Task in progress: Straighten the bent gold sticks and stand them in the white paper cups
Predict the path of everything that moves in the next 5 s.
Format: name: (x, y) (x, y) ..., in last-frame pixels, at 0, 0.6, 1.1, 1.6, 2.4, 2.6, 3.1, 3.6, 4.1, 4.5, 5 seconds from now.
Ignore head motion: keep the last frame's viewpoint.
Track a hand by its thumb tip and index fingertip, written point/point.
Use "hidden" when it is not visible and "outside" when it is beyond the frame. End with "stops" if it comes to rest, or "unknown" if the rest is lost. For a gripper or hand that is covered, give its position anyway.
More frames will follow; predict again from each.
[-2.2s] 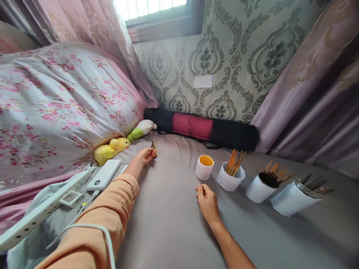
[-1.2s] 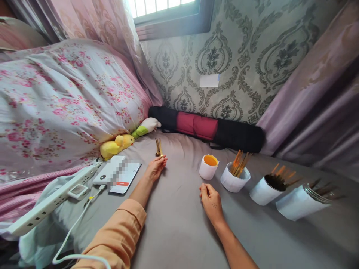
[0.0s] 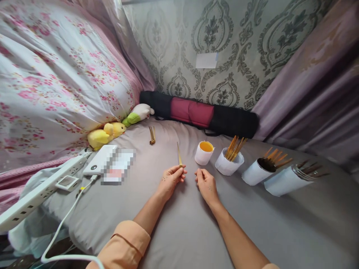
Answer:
thin gold stick: (179, 155) (185, 155) (192, 152) (198, 163) (200, 170) (201, 170) (205, 167) (206, 168) (208, 168) (207, 169) (205, 171)
left hand: (184, 169)/(186, 166) (188, 174)/(190, 170) (187, 175)/(192, 171) (187, 179)/(193, 173) (186, 181)/(194, 176) (187, 181)/(194, 176) (187, 179)/(192, 175) (190, 178)/(191, 174) (193, 183)/(194, 178) (192, 182)/(195, 180) (194, 186)/(197, 182)
right hand: (199, 170)/(195, 175) (199, 170)/(195, 171) (200, 171)/(197, 168) (201, 171)/(199, 167) (203, 170)/(199, 168) (203, 170)/(200, 168) (203, 169)/(201, 168) (206, 168)/(202, 167) (207, 169)/(204, 168) (205, 169)/(202, 170) (205, 169)/(202, 170)

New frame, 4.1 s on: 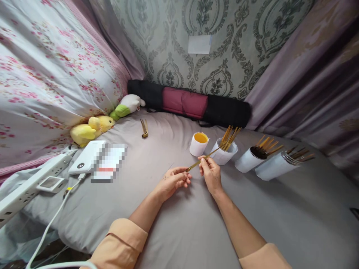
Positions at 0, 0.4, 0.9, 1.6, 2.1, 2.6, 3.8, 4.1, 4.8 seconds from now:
thin gold stick: (203, 159) (202, 160) (200, 162) (201, 158) (202, 158) (202, 157) (215, 141) (219, 129) (211, 128)
left hand: (189, 175)/(190, 170) (188, 174)/(191, 171) (190, 177)/(192, 173) (190, 177)/(193, 174) (191, 178)/(193, 174) (191, 178)/(194, 174) (183, 170)/(187, 167) stops
right hand: (203, 160)/(199, 159) (201, 160)/(197, 161) (201, 160)/(197, 161) (209, 148)/(204, 151) (218, 138)/(213, 140) (218, 135)/(215, 140) (238, 115)/(235, 121) (245, 103)/(241, 111) (228, 106)/(224, 111)

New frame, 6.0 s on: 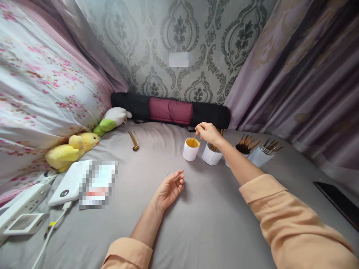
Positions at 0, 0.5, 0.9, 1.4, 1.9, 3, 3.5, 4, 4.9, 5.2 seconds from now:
left hand: (179, 174)/(182, 171) (179, 174)/(182, 171) (179, 174)/(182, 171) (179, 173)/(182, 171) (179, 173)/(182, 171) (179, 175)/(182, 171) (179, 176)/(182, 172) (178, 176)/(180, 173) (180, 174)/(180, 173) (170, 168)/(169, 167)
right hand: (198, 127)/(195, 130) (199, 127)/(195, 129) (200, 131)/(195, 129) (200, 129)/(195, 128) (200, 127)/(196, 129) (211, 129)/(207, 136) (207, 146)/(203, 154) (194, 163)/(190, 172) (193, 166)/(191, 177) (193, 167)/(190, 177)

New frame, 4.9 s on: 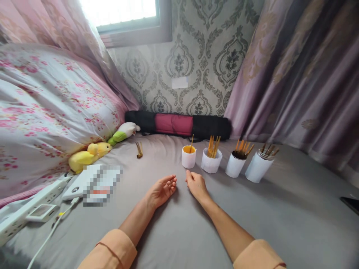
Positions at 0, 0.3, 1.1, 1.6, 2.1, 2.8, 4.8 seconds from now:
left hand: (174, 177)/(174, 176) (166, 172)/(165, 171) (148, 161)/(145, 161) (139, 159)/(139, 158) unknown

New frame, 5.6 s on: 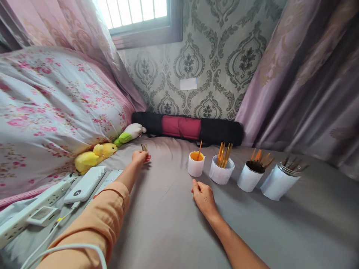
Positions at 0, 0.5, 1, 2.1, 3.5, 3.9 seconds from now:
thin gold stick: hidden (147, 153) (155, 159) (171, 176) (189, 179) (192, 180)
right hand: (194, 181)/(193, 193) (193, 181)/(193, 194) (193, 181)/(193, 193) (192, 184)/(190, 194) (191, 178)/(186, 187) (188, 184)/(187, 190)

